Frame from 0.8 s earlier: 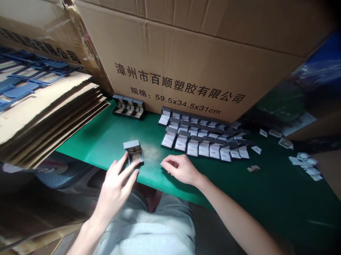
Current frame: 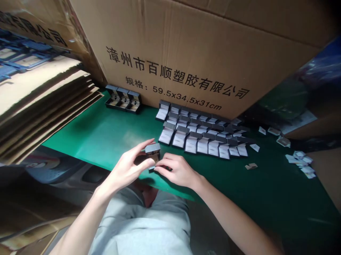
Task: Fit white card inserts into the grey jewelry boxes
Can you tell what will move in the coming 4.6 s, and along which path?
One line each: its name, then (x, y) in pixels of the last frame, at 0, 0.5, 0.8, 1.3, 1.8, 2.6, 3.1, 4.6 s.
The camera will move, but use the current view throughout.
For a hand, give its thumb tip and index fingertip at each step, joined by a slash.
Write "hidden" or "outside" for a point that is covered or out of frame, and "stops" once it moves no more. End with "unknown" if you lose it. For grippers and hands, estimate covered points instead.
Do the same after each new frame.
grey hinged jewelry box: (153, 156) (156, 149) (155, 151) (143, 146) (142, 147) (140, 147) (144, 141) (154, 148)
white card insert: hidden hidden hidden hidden hidden (278, 156) (275, 154) (151, 152)
left hand: (154, 157)/(153, 140) (148, 145)/(153, 136) (154, 149)/(153, 138) (150, 138)/(146, 131) (151, 141)/(147, 133) (148, 141)/(147, 133) (154, 145)/(146, 126) (157, 152)/(153, 131)
right hand: (155, 168)/(154, 169) (159, 162)/(158, 163) (157, 165)/(157, 163) (273, 153)/(268, 150) (276, 151)/(287, 148) (275, 154)/(283, 152) (278, 153)/(290, 152) (156, 152)/(152, 152)

